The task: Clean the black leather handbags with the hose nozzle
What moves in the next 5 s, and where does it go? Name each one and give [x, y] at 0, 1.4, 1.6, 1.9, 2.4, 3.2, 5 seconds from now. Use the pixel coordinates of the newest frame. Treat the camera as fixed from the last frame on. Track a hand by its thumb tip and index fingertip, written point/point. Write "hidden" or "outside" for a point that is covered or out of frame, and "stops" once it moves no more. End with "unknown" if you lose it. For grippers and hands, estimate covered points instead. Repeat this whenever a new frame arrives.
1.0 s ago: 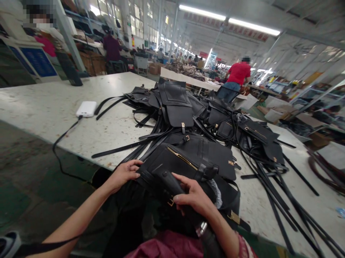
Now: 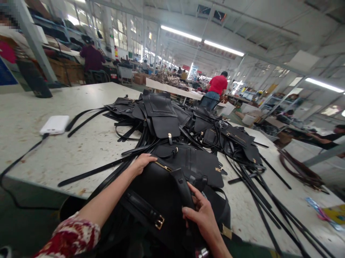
black hose nozzle: [185, 192] [216, 208] [213, 198] [231, 196] [234, 193] [203, 183] hidden
right hand: [183, 209]/[187, 183] [220, 220]/[213, 195] [213, 200]/[210, 183] [230, 199]/[227, 184] [234, 197]/[230, 184] [202, 192]/[203, 174] unknown

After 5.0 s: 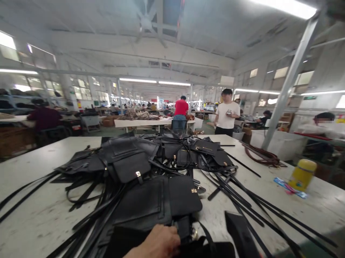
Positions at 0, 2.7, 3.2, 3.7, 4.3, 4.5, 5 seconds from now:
black hose nozzle: hidden hidden hidden hidden [173, 222] [168, 216] [120, 248]
black leather handbag with gold zipper: hidden [180, 137] [145, 144] [109, 152] stops
black leather handbag with gold zipper: [154, 201] [154, 201] [154, 201] [154, 201] [152, 213] [146, 219] [149, 217]

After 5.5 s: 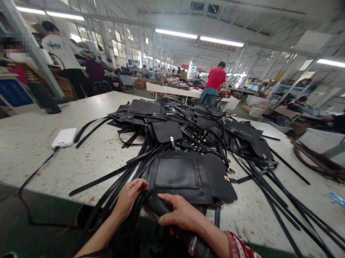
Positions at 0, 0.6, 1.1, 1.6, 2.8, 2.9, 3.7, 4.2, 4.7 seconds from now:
black hose nozzle: [162, 209] [177, 176] [159, 169] [221, 183] [219, 165] [215, 165] [218, 168] [232, 185] [239, 199]
black leather handbag with gold zipper: [186, 177] [191, 181] [188, 185] [186, 189] [188, 186] stops
left hand: [143, 181]/[145, 183] [159, 204]/[163, 192] unknown
right hand: [161, 226]/[157, 198] [178, 183]/[176, 167] [156, 171]/[157, 159] [221, 185]/[220, 171] [218, 167]/[212, 158] [214, 165]/[209, 156] [220, 165]/[215, 158] [231, 188]/[227, 170] [241, 209]/[238, 186]

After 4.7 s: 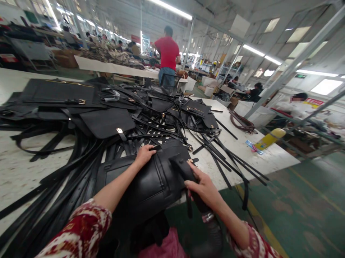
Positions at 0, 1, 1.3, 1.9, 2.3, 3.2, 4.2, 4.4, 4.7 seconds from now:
black hose nozzle: [187, 176] [190, 202] [198, 194] [193, 198] [175, 201] [98, 184] [89, 225] [130, 197] [216, 169]
black leather handbag with gold zipper: [146, 179] [142, 182] [143, 184] [144, 181] [143, 180] [140, 188] [143, 184] [143, 186] [132, 194]
left hand: [155, 152]/[157, 150] [171, 192]/[177, 189] [167, 193]/[170, 195] [166, 201]/[169, 202] [148, 213]/[158, 199] [82, 252]/[83, 231] [90, 249]/[94, 243] [99, 227]/[104, 223] unknown
right hand: [188, 185]/[187, 163] [196, 224]/[191, 191] [201, 208]/[198, 181] [198, 215]/[195, 188] [182, 220]/[176, 192] [87, 193]/[92, 170] [88, 248]/[87, 210] [127, 224]/[130, 182] [218, 193]/[218, 159]

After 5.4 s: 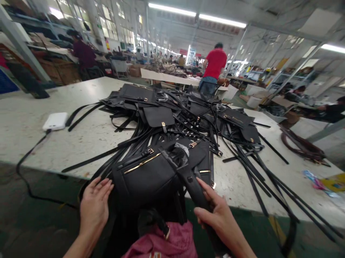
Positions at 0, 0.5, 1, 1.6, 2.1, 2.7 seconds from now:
black hose nozzle: [195, 190] [177, 208] [159, 231] [157, 194] [178, 190] [198, 186]
black leather handbag with gold zipper: [151, 176] [151, 177] [149, 182] [149, 183] [151, 180] [155, 185]
left hand: [109, 184]/[102, 181] [133, 208]/[137, 203] [138, 227]/[143, 209] [141, 228]/[145, 206] [140, 218]/[141, 206] [147, 209]/[143, 196]
right hand: [196, 211]/[196, 180] [180, 237]/[179, 199] outside/[159, 222] [157, 214]/[157, 183] unknown

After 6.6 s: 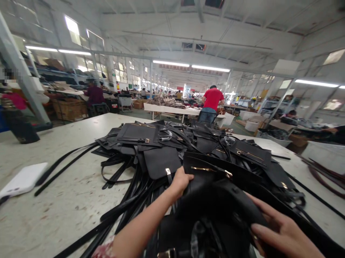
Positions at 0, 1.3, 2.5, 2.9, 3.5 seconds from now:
black hose nozzle: [243, 204] [167, 146] [119, 148] [117, 150] [160, 152]
black leather handbag with gold zipper: [221, 183] [182, 170] stops
left hand: [193, 177]/[194, 168] [170, 181]/[174, 177] unknown
right hand: [240, 209]/[231, 185] [166, 147]/[167, 141] [112, 151]/[114, 146] [111, 153]/[115, 144] [155, 151]/[159, 146]

